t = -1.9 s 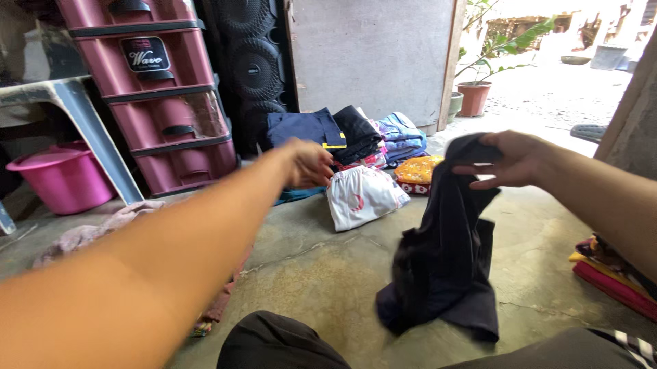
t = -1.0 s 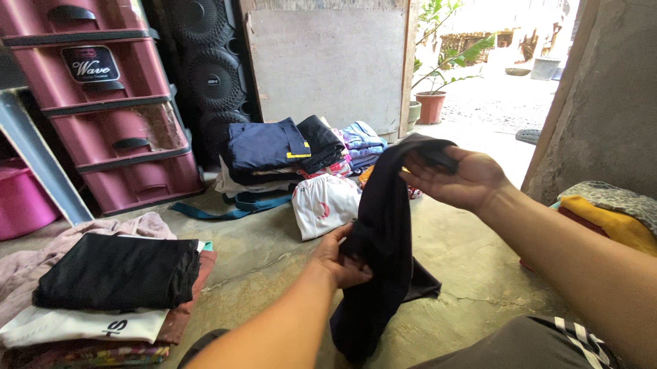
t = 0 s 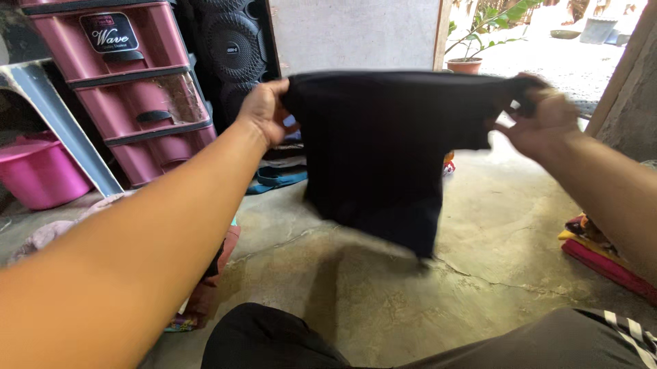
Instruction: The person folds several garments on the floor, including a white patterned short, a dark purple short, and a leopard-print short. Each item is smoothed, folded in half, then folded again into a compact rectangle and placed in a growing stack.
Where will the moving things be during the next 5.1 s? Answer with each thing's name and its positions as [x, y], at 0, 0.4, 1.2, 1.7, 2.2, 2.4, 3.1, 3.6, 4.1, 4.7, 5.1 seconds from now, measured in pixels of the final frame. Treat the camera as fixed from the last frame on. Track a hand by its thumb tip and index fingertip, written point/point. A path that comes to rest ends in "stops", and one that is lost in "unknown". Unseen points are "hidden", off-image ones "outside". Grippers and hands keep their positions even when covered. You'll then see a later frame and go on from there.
dark purple shorts: [380, 154] [397, 245] [399, 265] [403, 274] [400, 273] [404, 271] [366, 293] [360, 266] [373, 240] [379, 268] [390, 260]
left hand: [289, 85]/[299, 86] [309, 267]/[306, 268] [316, 286]/[301, 288] [327, 262]/[310, 257] [318, 260]/[311, 260] [338, 244]/[339, 219] [350, 207]/[381, 184] [319, 242]/[311, 234] [275, 180]/[275, 169] [369, 157]/[368, 142] [383, 167]/[369, 150]
right hand: [535, 93]/[524, 81] [514, 282]/[502, 279] [481, 283]/[483, 277] [500, 276]/[504, 268] [489, 283]/[482, 279] [456, 250]/[450, 245] [387, 240]/[387, 224] [443, 169]/[436, 163] [489, 139]/[475, 131] [383, 148]/[369, 144] [379, 144]/[377, 132]

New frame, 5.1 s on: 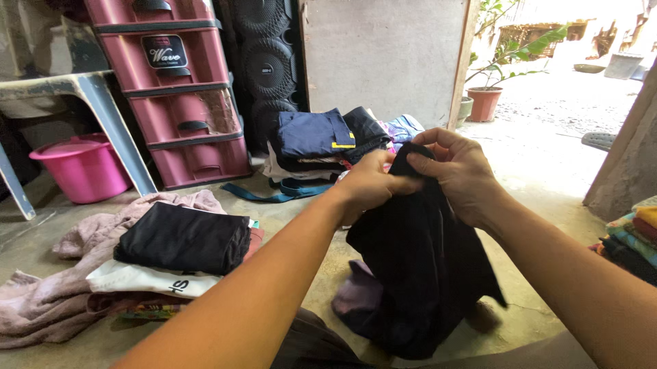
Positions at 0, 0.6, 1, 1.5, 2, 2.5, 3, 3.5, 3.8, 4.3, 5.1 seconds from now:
dark purple shorts: [416, 261] [386, 240] [389, 249] [372, 234] [403, 215] [396, 264] [408, 268] [409, 266] [409, 262] [412, 268] [419, 280]
left hand: [414, 178]/[401, 164] [319, 143]/[325, 146] [381, 181]/[389, 183] [337, 135]/[356, 140] [316, 149]/[323, 145] [306, 270]/[318, 272] [323, 266]/[328, 268] [319, 269]/[320, 271] [312, 259]/[310, 255] [329, 279]/[312, 281] [332, 273]/[312, 274]
right hand: [412, 159]/[411, 148] [469, 269]/[468, 256] [405, 207]/[395, 178] [403, 261]/[419, 263] [446, 218]/[442, 206] [485, 323]/[481, 310] [487, 262]/[485, 258] [476, 236]/[476, 234] [476, 209]/[475, 213] [483, 272]/[488, 280] [482, 253]/[486, 246]

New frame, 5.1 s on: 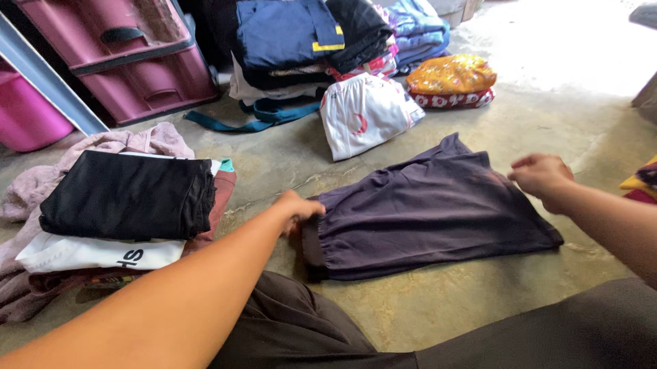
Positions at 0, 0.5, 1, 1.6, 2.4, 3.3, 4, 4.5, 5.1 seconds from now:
dark purple shorts: [429, 215] [430, 215] [410, 177] [396, 170] [407, 168] [435, 117] [417, 194] [420, 199] [414, 230]
left hand: [324, 213]/[303, 214] [326, 211]/[314, 201] [299, 153]/[295, 151] [263, 80]/[267, 105] [254, 69]/[258, 94] [292, 108]/[292, 108] [323, 219]/[320, 216] [312, 227]/[302, 225] [314, 206]/[299, 203]
right hand: [510, 178]/[514, 169] [447, 157]/[449, 151] [487, 115]/[474, 103] [514, 108]/[502, 106] [536, 94]/[517, 98] [554, 114]/[546, 100] [514, 206]/[513, 201] [527, 226]/[536, 214] [507, 195]/[509, 190]

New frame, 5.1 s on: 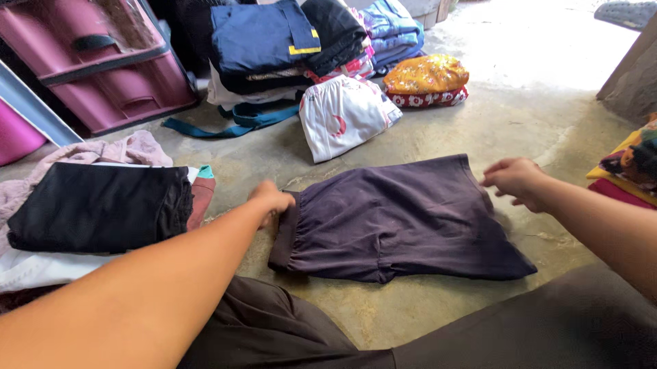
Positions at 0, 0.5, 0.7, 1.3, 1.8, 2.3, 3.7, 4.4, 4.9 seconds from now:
dark purple shorts: [395, 223] [401, 221] [396, 220] [406, 235] [409, 233] [394, 216] [384, 214] [391, 214] [386, 213]
left hand: [293, 205]/[278, 202] [295, 196]/[294, 188] [282, 213]/[285, 202] [284, 234]/[285, 222] [285, 213]/[286, 207] [295, 209]/[292, 214] [292, 229]/[277, 234] [288, 222]/[280, 226] [294, 249]/[287, 250]
right hand: [483, 184]/[485, 180] [463, 159]/[465, 152] [503, 162]/[498, 155] [511, 220]/[502, 216] [455, 162]/[461, 162] [498, 260]/[492, 233] [481, 225]/[504, 228] [511, 205]/[511, 194] [482, 233]/[481, 242]

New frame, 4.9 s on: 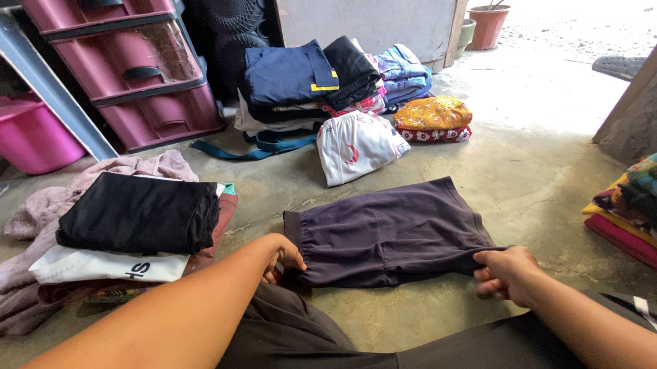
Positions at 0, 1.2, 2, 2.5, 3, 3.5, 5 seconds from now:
dark purple shorts: [390, 236] [387, 233] [403, 186] [399, 191] [402, 166] [404, 219] [410, 241]
left hand: [303, 267]/[295, 269] [302, 242]/[302, 241] [296, 162]/[288, 152] [277, 133]/[274, 139] [295, 118]/[296, 112] [294, 227]/[310, 220] [310, 220]/[309, 210]
right hand: [479, 258]/[478, 266] [458, 261]/[463, 235] [485, 157]/[484, 150] [496, 141]/[485, 152] [516, 122]/[511, 112] [522, 251]/[504, 235] [486, 213]/[486, 212]

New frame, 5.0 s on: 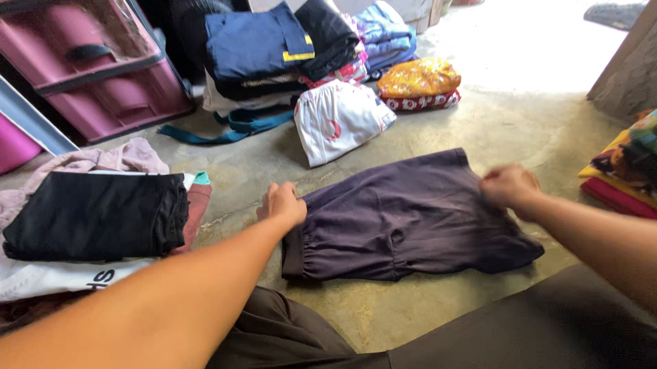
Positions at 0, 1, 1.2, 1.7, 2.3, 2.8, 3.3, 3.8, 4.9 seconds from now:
dark purple shorts: [406, 220] [410, 226] [411, 225] [409, 226] [418, 228] [422, 228] [421, 231] [407, 217] [397, 142]
left hand: [299, 205]/[297, 194] [301, 198]/[299, 198] [301, 201]/[299, 198] [298, 194]/[296, 191] [304, 223]/[298, 219] [309, 228]/[303, 217] [315, 216]/[309, 223] [294, 228]/[293, 222] [266, 126]/[263, 119]
right hand: [484, 185]/[484, 185] [496, 156]/[497, 153] [499, 159]/[499, 153] [495, 155]/[489, 147] [459, 194]/[456, 180] [454, 158]/[459, 152] [468, 162]/[465, 158] [489, 132]/[479, 130] [533, 80]/[518, 73]

